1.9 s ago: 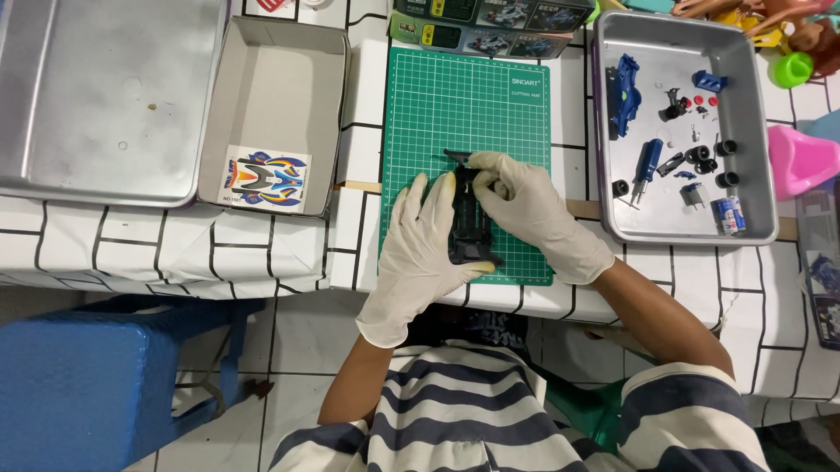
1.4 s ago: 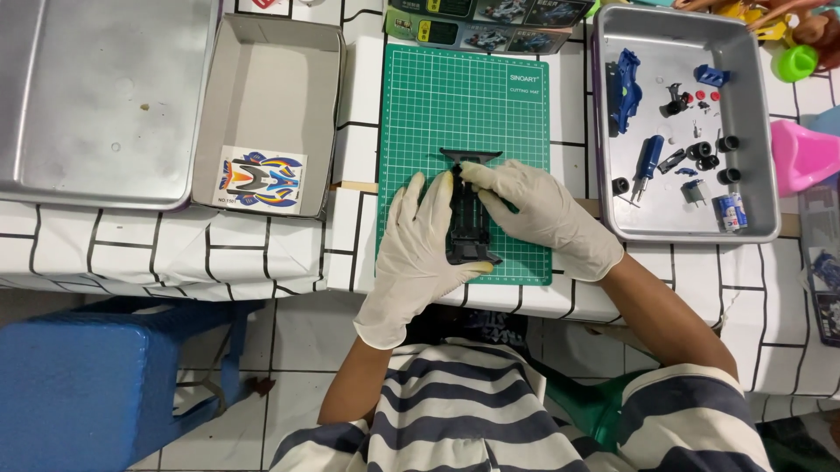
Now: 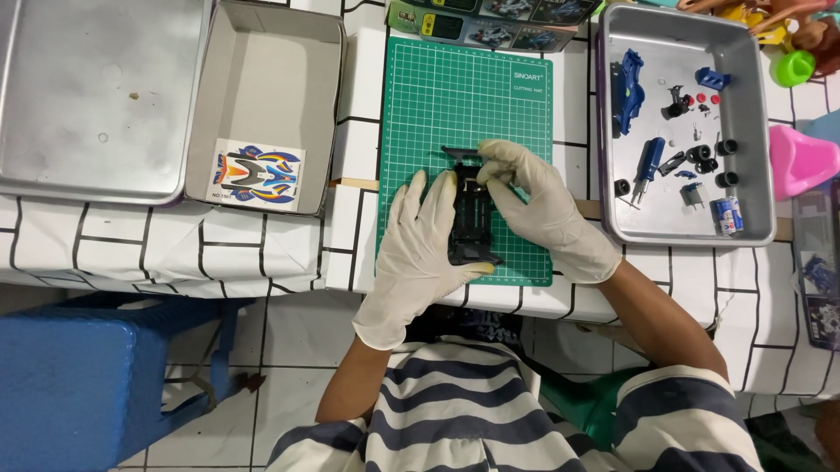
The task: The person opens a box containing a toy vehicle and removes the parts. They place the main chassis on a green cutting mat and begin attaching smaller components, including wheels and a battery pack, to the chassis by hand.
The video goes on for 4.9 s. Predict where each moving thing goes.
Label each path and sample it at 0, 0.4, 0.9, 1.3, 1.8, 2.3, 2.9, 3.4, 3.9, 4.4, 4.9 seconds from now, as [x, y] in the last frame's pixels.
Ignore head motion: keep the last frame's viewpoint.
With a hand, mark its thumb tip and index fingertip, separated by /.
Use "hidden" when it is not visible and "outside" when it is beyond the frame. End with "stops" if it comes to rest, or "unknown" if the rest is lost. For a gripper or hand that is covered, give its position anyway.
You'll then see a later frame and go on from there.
silver motor with blue cap: [692, 194] [692, 194] [692, 194] [692, 194] [692, 194] [692, 194] [692, 194] [719, 133] [702, 130] [695, 134] [696, 134]
left hand: [499, 276]/[454, 179] [499, 275]/[454, 178] [505, 285]/[448, 163] [502, 309]/[424, 179] [506, 279]/[451, 172] [510, 274]/[449, 170] [507, 272]/[450, 169] [506, 266]/[452, 173] [513, 267]/[459, 174] [510, 266]/[456, 173] [502, 270]/[448, 175]
right hand: [489, 188]/[475, 148] [496, 178]/[472, 145] [581, 187]/[547, 106] [773, 187]/[793, 65] [720, 137]/[713, 128] [717, 137]/[701, 127] [723, 182]/[721, 169] [707, 149]/[723, 130] [688, 134]/[704, 128] [685, 138]/[699, 137] [691, 144]/[684, 133]

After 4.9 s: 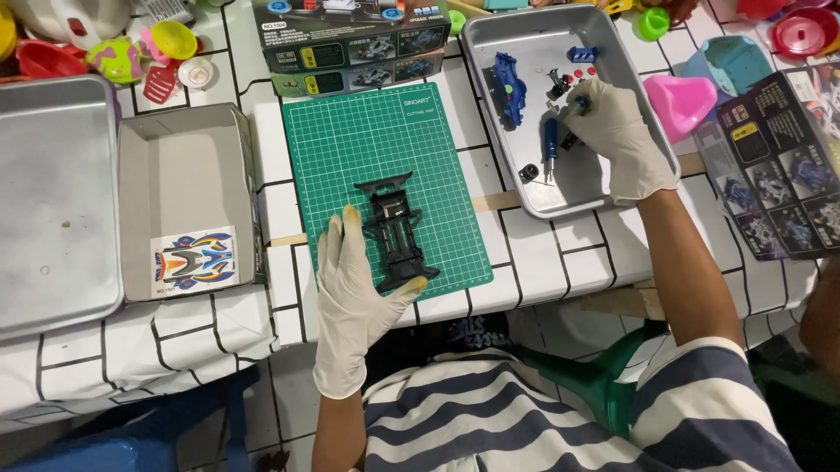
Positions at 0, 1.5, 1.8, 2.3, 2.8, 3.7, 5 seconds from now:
silver motor with blue cap: [581, 104] [464, 279] [457, 273] [453, 295] [459, 302] [458, 339] [414, 171]
tiny white gear: hidden [444, 305] [428, 300] [435, 320] hidden hidden hidden
left hand: [429, 278]/[346, 210] [458, 309]/[438, 302] [450, 304]/[423, 298] [433, 323]/[425, 304] [440, 338]/[434, 325] [461, 378]/[443, 350] [404, 184]/[403, 179]
right hand: [579, 114]/[569, 106] [450, 300]/[470, 251] [445, 294]/[462, 250] [449, 315]/[463, 271] [445, 317]/[455, 281] [458, 342]/[458, 316] [406, 173]/[416, 143]

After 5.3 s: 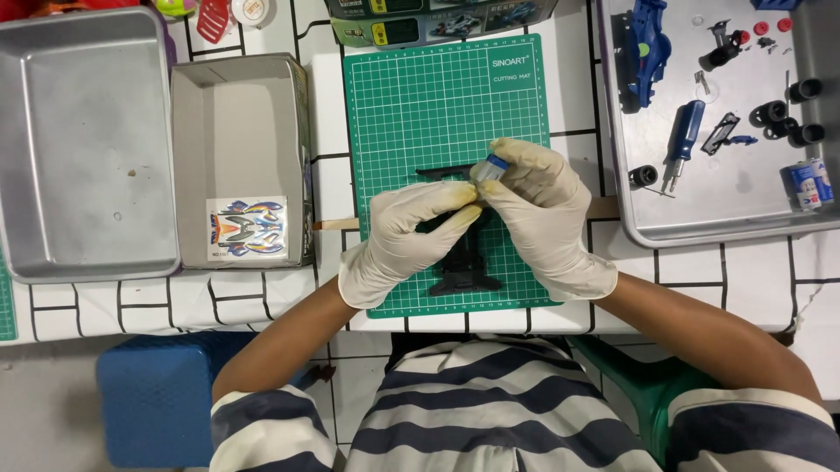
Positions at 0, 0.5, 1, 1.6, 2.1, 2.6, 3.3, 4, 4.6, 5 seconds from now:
silver motor with blue cap: [490, 170] [490, 175] [488, 178] [485, 188] [486, 185] [483, 189] [479, 188] [475, 181] stops
tiny white gear: hidden hidden hidden [477, 212] [480, 210] [473, 212] [472, 211] [468, 206] stops
left hand: [477, 208]/[472, 194] [490, 216]/[476, 193] [481, 216]/[470, 187] [479, 220]/[470, 189] [488, 224]/[476, 186] [485, 204]/[475, 165] [478, 203]/[467, 171] [471, 211]/[459, 175] [465, 200]/[462, 169] [458, 199]/[460, 164]
right hand: [477, 179]/[499, 142] [478, 182]/[500, 144] [484, 185]/[498, 146] [485, 188]/[496, 153] [480, 187]/[494, 153] [487, 187]/[501, 156] [481, 188]/[495, 159] [467, 180]/[478, 145] stops

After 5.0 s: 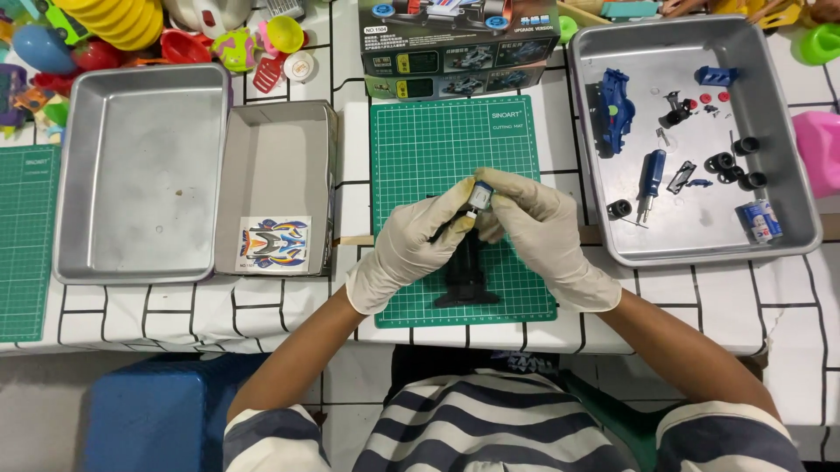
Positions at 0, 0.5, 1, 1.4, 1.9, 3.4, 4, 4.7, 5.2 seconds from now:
silver motor with blue cap: [480, 197] [468, 202] [467, 213] [471, 206] [458, 224] [464, 229] stops
tiny white gear: [471, 214] [451, 201] [455, 210] [457, 205] [446, 224] stops
left hand: [466, 214]/[469, 183] [469, 208]/[473, 192] [473, 218]/[472, 213] [472, 237]/[434, 173] [475, 270]/[443, 189] [466, 318]/[425, 213] [461, 322]/[433, 229] [461, 322]/[430, 230] [446, 309]/[407, 221]
right hand: [488, 197]/[482, 172] [476, 205]/[478, 191] [474, 219]/[471, 198] [474, 219]/[470, 197] [465, 233]/[454, 222] [541, 200]/[517, 181] [682, 191]/[692, 156] [669, 190]/[674, 174] [763, 166]/[754, 141]

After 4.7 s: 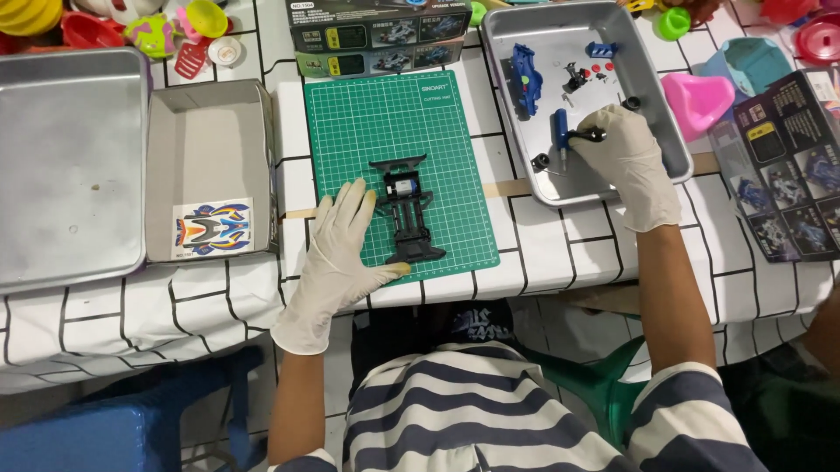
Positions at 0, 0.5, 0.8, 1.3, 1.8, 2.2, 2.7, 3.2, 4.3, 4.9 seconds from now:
small blue plastic piece: [604, 139] [604, 139] [604, 139] [601, 133] [598, 127] [573, 136] [541, 147] stops
black toy wheel: [615, 121] [615, 121] [615, 121] [615, 121] [615, 121] [615, 121] [615, 121] [579, 85] hidden [550, 89]
small thin metal strip: [567, 98] [567, 98] [567, 98] [567, 98] [567, 98] [567, 98] [567, 98] hidden hidden [426, 228]
left hand: [415, 276]/[375, 193] [399, 258]/[352, 179] [405, 257]/[359, 176] [414, 267]/[372, 190] [412, 264]/[372, 190] [412, 265]/[374, 191] [407, 260]/[374, 194] [406, 259]/[373, 194] [393, 241]/[367, 190] [417, 233]/[413, 224]
right hand: [578, 144]/[580, 130] [644, 114]/[635, 95] [627, 143]/[618, 114] [619, 140]/[612, 124] [601, 132]/[603, 107] [567, 141]/[563, 116] [643, 95]/[633, 84] [620, 67]/[598, 64] [519, 137]/[518, 99] [429, 233]/[400, 181]

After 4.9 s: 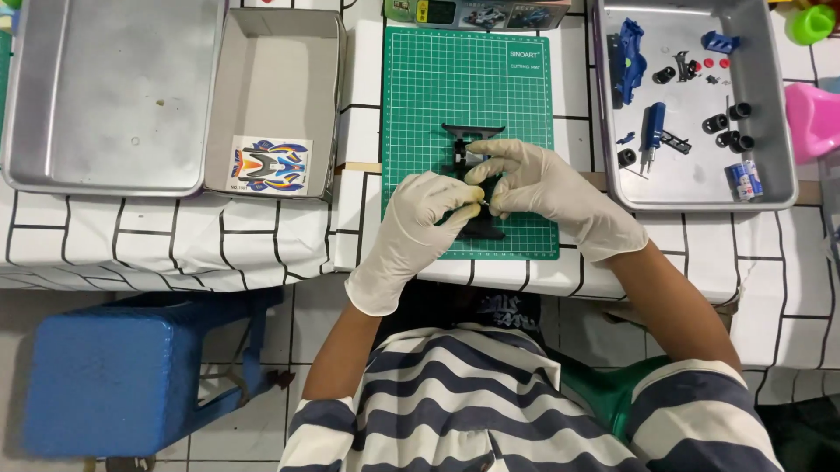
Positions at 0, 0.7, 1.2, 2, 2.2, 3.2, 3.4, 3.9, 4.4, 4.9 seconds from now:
blue and white battery: [739, 181] [739, 181] [739, 181] [739, 181] [739, 181] [739, 181] [739, 181] [739, 181] [736, 179] [724, 140]
small thin metal strip: [484, 203] [467, 183] [481, 195] hidden hidden hidden hidden hidden hidden hidden
left hand: [483, 207]/[482, 197] [471, 190]/[464, 184] [478, 199]/[482, 197] [478, 196]/[491, 154] [470, 197]/[487, 162] [458, 212]/[504, 152] [457, 213]/[501, 148] [460, 218]/[485, 165] [454, 211]/[438, 165] [499, 247]/[435, 156]
right hand: [492, 210]/[472, 148] [484, 189]/[494, 172] [479, 191]/[483, 170] [483, 195]/[487, 173] [485, 195]/[492, 170] [490, 235]/[484, 184] [493, 238]/[486, 194] [494, 238]/[486, 195] [746, 173]/[744, 162] [732, 159]/[726, 136]

